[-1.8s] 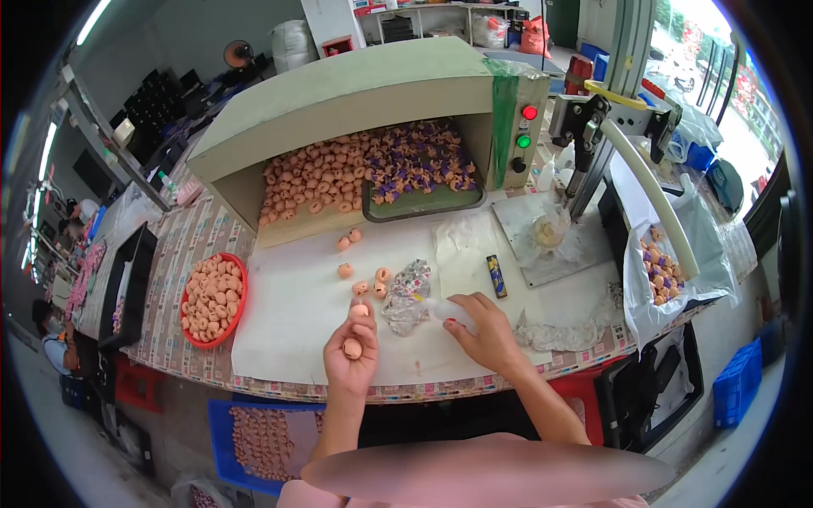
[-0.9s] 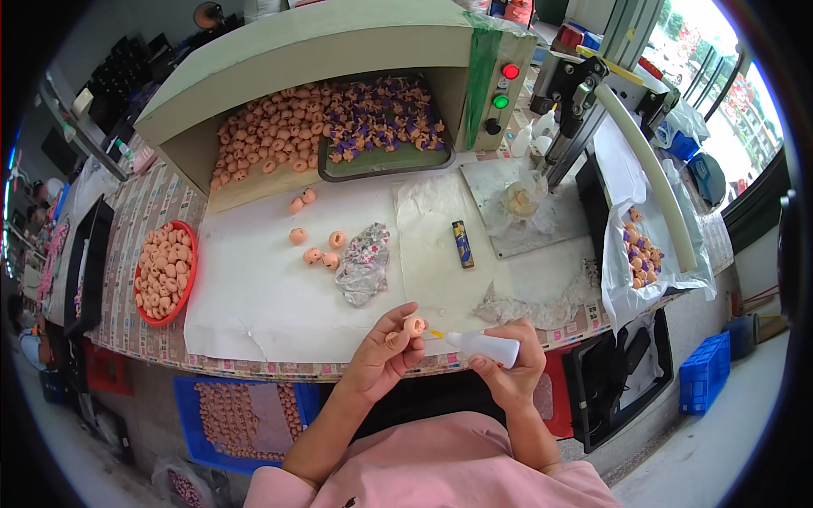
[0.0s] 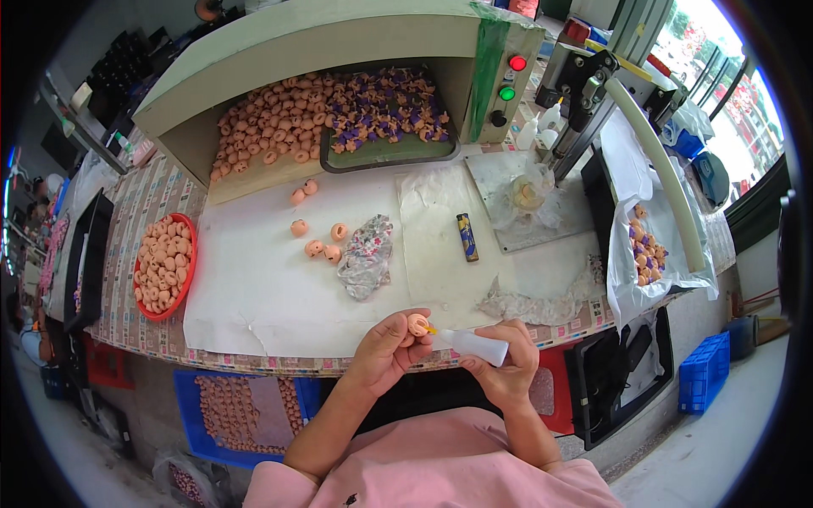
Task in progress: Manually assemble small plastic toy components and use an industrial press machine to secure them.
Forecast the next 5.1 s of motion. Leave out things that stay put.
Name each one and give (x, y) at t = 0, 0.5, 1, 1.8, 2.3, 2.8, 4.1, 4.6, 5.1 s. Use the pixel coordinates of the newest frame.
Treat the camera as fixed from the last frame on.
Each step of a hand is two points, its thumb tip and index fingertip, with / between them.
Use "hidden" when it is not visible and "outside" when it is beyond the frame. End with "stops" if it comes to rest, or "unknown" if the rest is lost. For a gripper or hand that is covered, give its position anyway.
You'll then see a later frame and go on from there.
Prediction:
white glue bottle: (479, 347) (484, 346) (486, 350) (470, 306) (412, 258) stops
peach doll head: (418, 325) (420, 325) (423, 320) (408, 319) (361, 317) (350, 326) (416, 338) (431, 344) (443, 347)
peach doll head: (406, 340) (408, 339) (405, 338) (398, 336) hidden hidden (389, 349) (402, 348) (411, 351)
purple doll body: hidden hidden hidden hidden hidden hidden (433, 331) (448, 336) (457, 337)
left hand: (397, 315)/(425, 313) (400, 317)/(425, 313) (409, 325)/(421, 307) (388, 316)/(409, 304) (346, 322)/(363, 300) (329, 330)/(363, 312) (405, 347)/(421, 324) (425, 351)/(434, 335) (439, 349)/(443, 340)
right hand: (455, 362)/(481, 333) (466, 356)/(490, 333) (468, 360)/(494, 337) (460, 318)/(479, 297) (396, 222)/(395, 210) (376, 124)/(378, 98) (434, 343)/(434, 321) (452, 345)/(455, 330) (462, 342)/(462, 329)

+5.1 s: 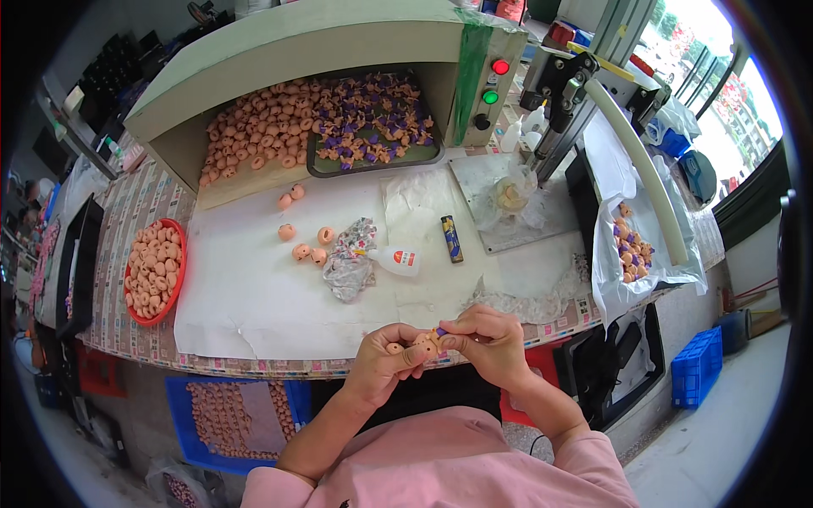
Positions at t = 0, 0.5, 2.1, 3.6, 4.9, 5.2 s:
peach doll head: (426, 344) (424, 346) (468, 338) (455, 337) (455, 296) (522, 213)
peach doll head: (395, 349) (390, 349) hidden (425, 345) hidden hidden
purple doll body: (440, 334) (440, 336) (486, 336) (468, 330) (443, 281) (516, 199)
left hand: (422, 347)/(426, 338) (425, 353)/(426, 338) (423, 376)/(425, 357) (454, 340)/(457, 331) (458, 295)/(457, 282) (534, 217)/(522, 213)
right hand: (444, 339)/(444, 326) (445, 344)/(441, 327) (463, 341)/(465, 327) (493, 311)/(489, 288) (657, 225)/(671, 210) (649, 255)/(652, 243)

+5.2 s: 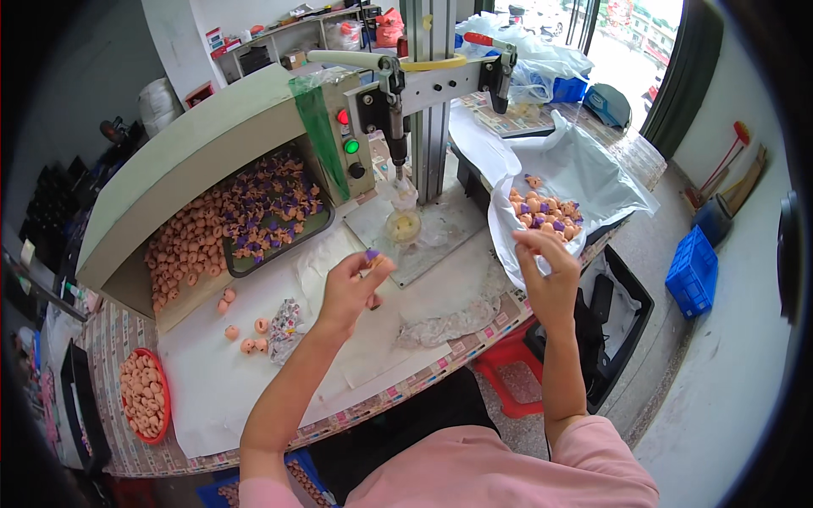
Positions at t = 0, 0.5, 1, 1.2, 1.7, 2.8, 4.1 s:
white glue bottle: (318, 330) (318, 330) (318, 330) (318, 330) (318, 330) (394, 382) (385, 387)
peach doll head: (382, 265) (410, 225) (411, 228) hidden hidden hidden hidden
peach doll head: hidden hidden hidden hidden (358, 381) (310, 397) (321, 395)
purple doll body: (372, 255) (401, 223) (401, 230) hidden hidden hidden hidden
cream press lever: (346, 58) (346, 58) (349, 6) (483, 95) (478, 154) stops
left hand: (392, 265)/(386, 263) (415, 230)/(399, 225) (413, 237)/(402, 222) (404, 240)/(392, 221) (361, 385)/(357, 363) (314, 404)/(312, 385) (326, 403)/(320, 381)
right hand: (525, 248)/(522, 235) (479, 280)/(470, 270) (360, 34)/(381, 8) (507, 56)/(466, 52) (360, 335)/(350, 313) (345, 405)/(358, 383) (342, 408)/(354, 382)

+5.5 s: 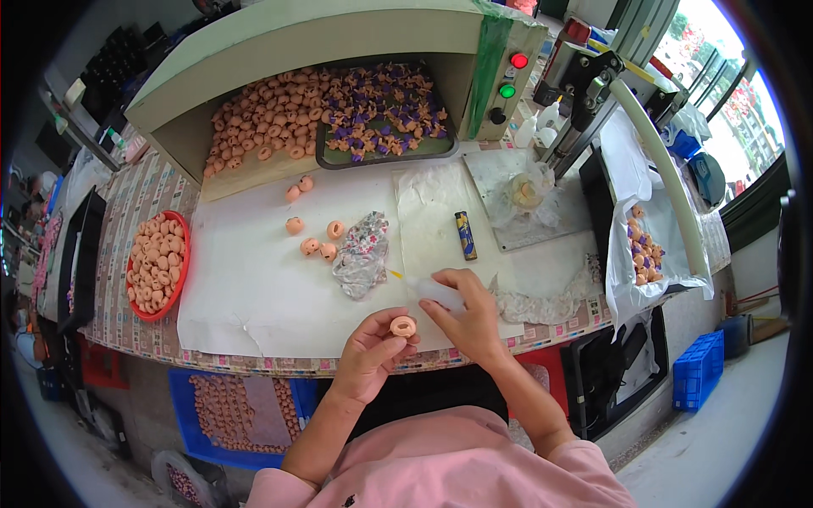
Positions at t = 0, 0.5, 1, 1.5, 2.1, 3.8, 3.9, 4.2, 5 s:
white glue bottle: (440, 296) (415, 264) stops
peach doll head: hidden hidden hidden hidden hidden (547, 196) (550, 197) (658, 246) hidden
peach doll head: (403, 328) (364, 335) (363, 351) (401, 326) (433, 349) (443, 342) (446, 344) (439, 318) (548, 193)
purple doll body: hidden hidden hidden hidden hidden (555, 194) (560, 197) (666, 255) hidden
purple doll body: hidden hidden hidden (428, 311) (451, 348) (448, 327) (449, 330) (429, 304) (550, 185)
left hand: (402, 342)/(403, 312) (356, 346)/(369, 317) (353, 365)/(370, 335) (394, 338)/(406, 309) (426, 352)/(435, 335) (435, 347)/(443, 328) (434, 347)/(443, 328) (436, 322)/(439, 303) (553, 197)/(544, 177)
right hand: (428, 302)/(441, 279) (392, 197)/(385, 183) (366, 154)/(347, 153) (428, 315)/(418, 297) (462, 353)/(448, 337) (546, 208)/(541, 197) (552, 212)/(547, 200) (660, 242)/(664, 229) (662, 248)/(662, 233)

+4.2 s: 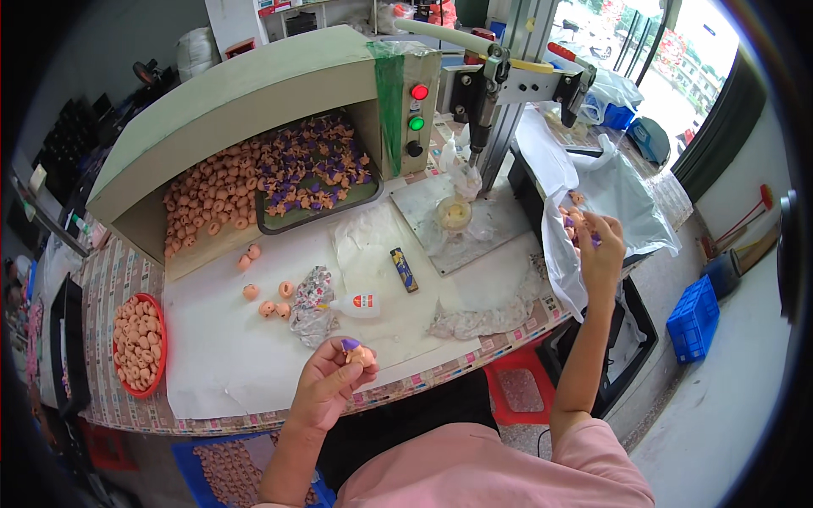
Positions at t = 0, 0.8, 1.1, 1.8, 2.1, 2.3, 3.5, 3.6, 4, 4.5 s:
white glue bottle: (358, 305) (358, 305) (358, 305) (358, 305) (358, 305) (358, 305) (399, 340) (419, 350) (448, 364) (439, 369)
peach doll head: (362, 357) (462, 213) (468, 214) hidden hidden hidden hidden hidden hidden hidden
purple doll body: (351, 347) (462, 205) (468, 208) hidden hidden hidden hidden hidden hidden hidden
peach doll head: (253, 251) (253, 251) (253, 251) (253, 251) (249, 257) (254, 257) (349, 358) (358, 360) (369, 362) (376, 358)
pair of peach doll heads: (248, 277) (248, 277) (248, 277) (248, 277) hidden hidden (342, 386) (349, 388) (355, 393) (364, 392)
left hand: (359, 361)/(361, 344) (468, 216)/(455, 200) (473, 222)/(463, 202) (344, 269)/(336, 237) (249, 269)/(239, 250) (256, 267)/(247, 254) (314, 369)/(326, 351) (321, 370)/(335, 354) (342, 371)/(348, 360) (346, 370)/(354, 350)
right hand: (585, 228)/(587, 214) (567, 242)/(564, 227) (509, 50)/(528, 16) (595, 267)/(601, 224) (482, 326)/(476, 308) (443, 345)/(434, 334) (380, 363)/(383, 335) (392, 374)/(400, 344) (418, 386)/(435, 358) (409, 388)/(427, 360)

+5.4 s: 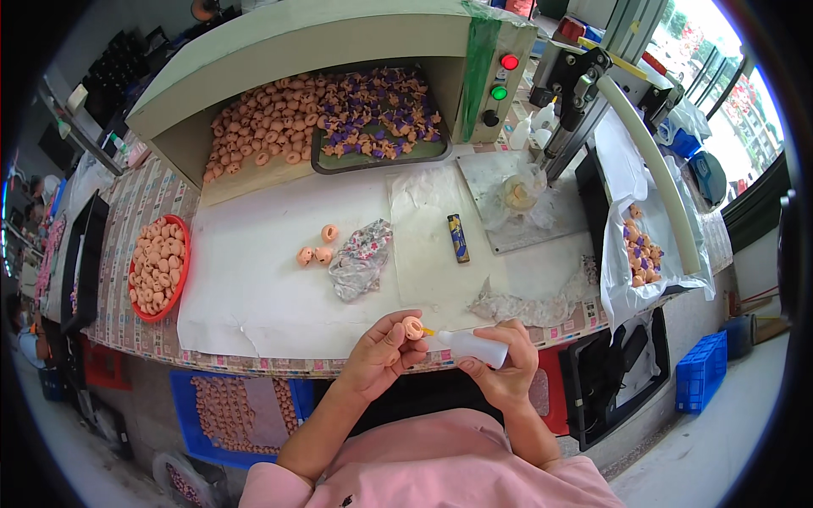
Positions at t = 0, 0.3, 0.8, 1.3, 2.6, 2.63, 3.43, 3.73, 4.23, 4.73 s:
white glue bottle: (476, 348) (474, 348) (480, 350) (480, 355) (408, 265) stops
purple doll body: hidden hidden hidden hidden hidden hidden (383, 170) (401, 319) (428, 337) (446, 321)
peach doll head: (413, 328) (413, 328) (414, 328) (417, 325) (327, 322) (327, 326) (318, 337) (370, 332) (408, 341) (431, 332)
pair of peach doll heads: hidden hidden hidden (396, 352) (327, 357) (328, 360) (314, 377) (353, 344) (381, 347) (400, 336)
right hand: (454, 364)/(479, 333) (453, 363)/(476, 333) (460, 361)/(484, 337) (465, 364)/(487, 342) (389, 199)/(385, 186) (389, 185)/(384, 174) (381, 177)/(378, 169) (402, 325)/(396, 304) (429, 344)/(423, 325) (475, 298)/(469, 277)

